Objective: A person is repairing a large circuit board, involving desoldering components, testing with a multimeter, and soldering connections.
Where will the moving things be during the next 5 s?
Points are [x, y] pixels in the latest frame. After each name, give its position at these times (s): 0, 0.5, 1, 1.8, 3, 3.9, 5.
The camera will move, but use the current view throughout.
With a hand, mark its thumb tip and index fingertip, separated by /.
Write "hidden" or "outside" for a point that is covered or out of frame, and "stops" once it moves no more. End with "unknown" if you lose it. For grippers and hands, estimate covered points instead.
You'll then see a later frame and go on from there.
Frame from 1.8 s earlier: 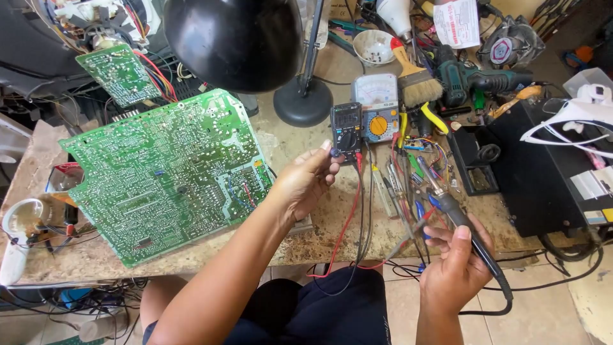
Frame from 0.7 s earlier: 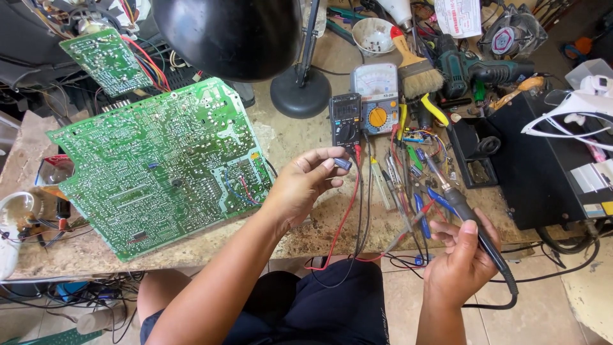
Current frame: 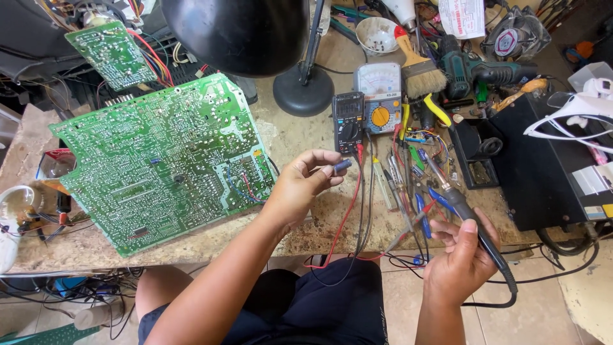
small blue capacitor: [342, 166] [344, 166] [352, 172] [348, 180] [343, 195] hidden [324, 207]
soldering iron: [465, 210] [492, 208] [503, 210] [520, 209] [537, 198] [503, 158] [503, 158]
red multimeter probe: [412, 223] [412, 223] [412, 223] [412, 223] [412, 223] [412, 223] [377, 254]
left hand: [329, 170]/[336, 159] [335, 170]/[331, 163] [340, 178]/[344, 165] [347, 193]/[336, 174] [338, 211]/[332, 191] [330, 208]/[335, 200] [334, 230]/[335, 215]
right hand: [468, 223]/[473, 209] [498, 222]/[502, 210] [503, 218]/[507, 207] [525, 218]/[530, 206] [544, 208]/[547, 201] [420, 209]/[439, 197] [407, 268]/[387, 228]

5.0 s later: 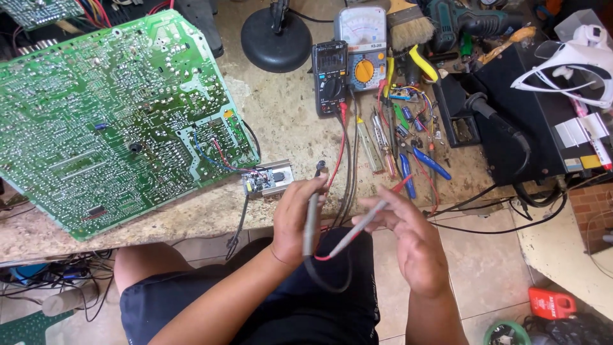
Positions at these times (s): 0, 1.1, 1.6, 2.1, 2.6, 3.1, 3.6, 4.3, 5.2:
red multimeter probe: [369, 217] [334, 192] [366, 171] stops
black multimeter probe: [310, 222] [290, 214] [297, 211] [298, 209] [299, 214] stops
left hand: [322, 194]/[323, 178] [308, 199]/[304, 188] [316, 196]/[313, 183] [317, 194]/[314, 185] [319, 198]/[317, 182] [319, 197]/[316, 185] [318, 200]/[315, 185] stops
right hand: [401, 229]/[378, 189] [315, 190]/[325, 169] [349, 167]/[344, 159] [349, 170]/[343, 173] [345, 172]/[339, 176] [344, 172]/[338, 176] [343, 175]/[338, 177] [344, 173]/[339, 177] [342, 174]/[338, 182]

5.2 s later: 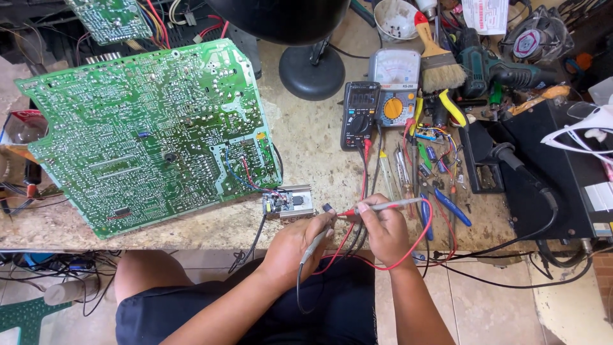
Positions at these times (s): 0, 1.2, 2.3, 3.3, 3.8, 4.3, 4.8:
red multimeter probe: [383, 206] [382, 205] [381, 205] [381, 205] [366, 216] [334, 207] [335, 194]
black multimeter probe: [315, 243] [315, 242] [316, 242] [316, 240] [285, 270] [233, 247] [254, 271]
left hand: [331, 233]/[331, 214] [331, 233]/[331, 219] [333, 231]/[331, 219] [332, 231]/[330, 219] [313, 246]/[310, 230] [253, 228]/[253, 218] [277, 248]/[275, 236]
right hand: [361, 207]/[355, 213] [361, 207]/[355, 211] [361, 207]/[356, 211] [362, 206]/[356, 208] [342, 212]/[343, 201] [308, 225]/[324, 204] [315, 213]/[327, 202]

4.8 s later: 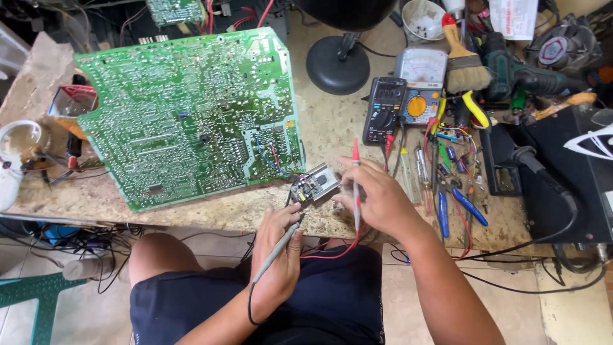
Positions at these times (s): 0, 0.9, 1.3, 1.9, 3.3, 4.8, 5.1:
red multimeter probe: [356, 184] [405, 130] [398, 127] [320, 268] [92, 293] hidden [106, 289]
black multimeter probe: [276, 251] [222, 264] [209, 261] [260, 233] hidden outside outside
left hand: [299, 231]/[297, 220] [250, 238]/[249, 220] [235, 235]/[233, 219] [251, 265]/[279, 223] [102, 281]/[121, 287] unknown
right hand: [335, 201]/[348, 191] [381, 118]/[394, 118] [392, 122]/[388, 119] [314, 268]/[294, 246] outside outside outside

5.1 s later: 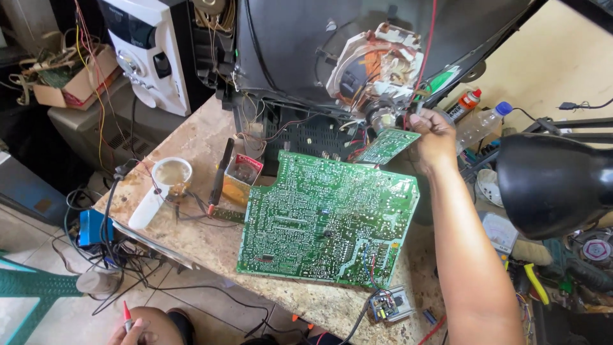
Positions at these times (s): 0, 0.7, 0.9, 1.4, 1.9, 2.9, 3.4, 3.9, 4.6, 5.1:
red multimeter probe: [128, 321] [133, 331] [156, 333] [317, 336] outside [407, 331] [413, 332] [428, 321] [394, 286] [389, 278]
small module with metal heatsink: [391, 305] [391, 305] [391, 305] [391, 305] [391, 305] [373, 312] [377, 313] [391, 308] hidden hidden
black power plug: [124, 170] [124, 170] [124, 170] [124, 170] [112, 166] [159, 254] [218, 277] [147, 291] [124, 281] [136, 283]
left hand: [143, 319]/[151, 324] [140, 315]/[151, 322] [155, 314]/[169, 311] [323, 344]/outside [98, 154]/[81, 166] [170, 280]/[182, 263] [225, 303]/[236, 271] [163, 317]/[177, 299] [138, 287]/[131, 289] [140, 292]/[130, 288]
right hand: [413, 117]/[414, 111] [417, 111]/[423, 106] [442, 133]/[450, 123] outside outside [362, 332]/[401, 319] [370, 332]/[403, 321] [389, 332]/[414, 314] [391, 287]/[391, 276] [386, 278]/[383, 269]

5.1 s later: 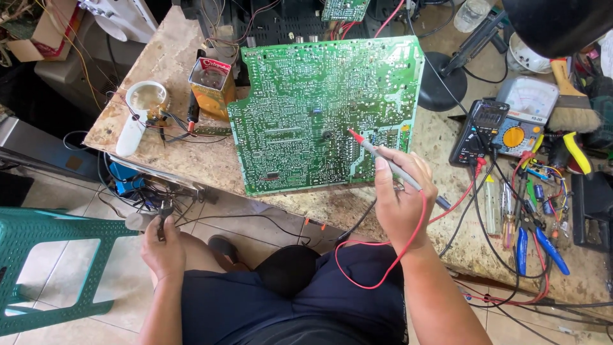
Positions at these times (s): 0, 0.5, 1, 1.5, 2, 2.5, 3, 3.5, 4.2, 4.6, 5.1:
red multimeter probe: [385, 160] [388, 155] [388, 156] [461, 98] [451, 104] [527, 89] [481, 81] [456, 91] [431, 186] [473, 170] [402, 156]
small module with metal heatsink: hidden hidden hidden [397, 201] [397, 201] [397, 201] [397, 201] [397, 201] [403, 196] [410, 199] hidden
black power plug: [164, 213] [168, 209] [169, 208] [198, 215] [220, 248] [211, 233] [200, 217] [188, 199] [157, 229] [171, 234] [170, 224]
large green circuit board: [324, 115] [324, 115] [324, 115] [324, 115] [351, 144] [379, 198] [357, 185] [337, 124] [328, 112] stops
left hand: [168, 219]/[159, 217] [171, 216]/[163, 215] [168, 217]/[167, 217] [234, 203]/[208, 219] [268, 223]/[265, 223] [239, 207]/[257, 201] [248, 226]/[255, 199] [238, 189]/[213, 207] [172, 218]/[166, 220] [178, 234]/[165, 236] [176, 228]/[165, 229]
right hand: [382, 160]/[379, 152] [383, 154]/[377, 148] [383, 157]/[377, 149] [446, 97]/[448, 78] [430, 101]/[436, 91] [504, 154]/[536, 121] [455, 147]/[487, 118] [436, 88]/[446, 81] [408, 215]/[423, 201] [458, 180]/[449, 170] [393, 154]/[391, 146]

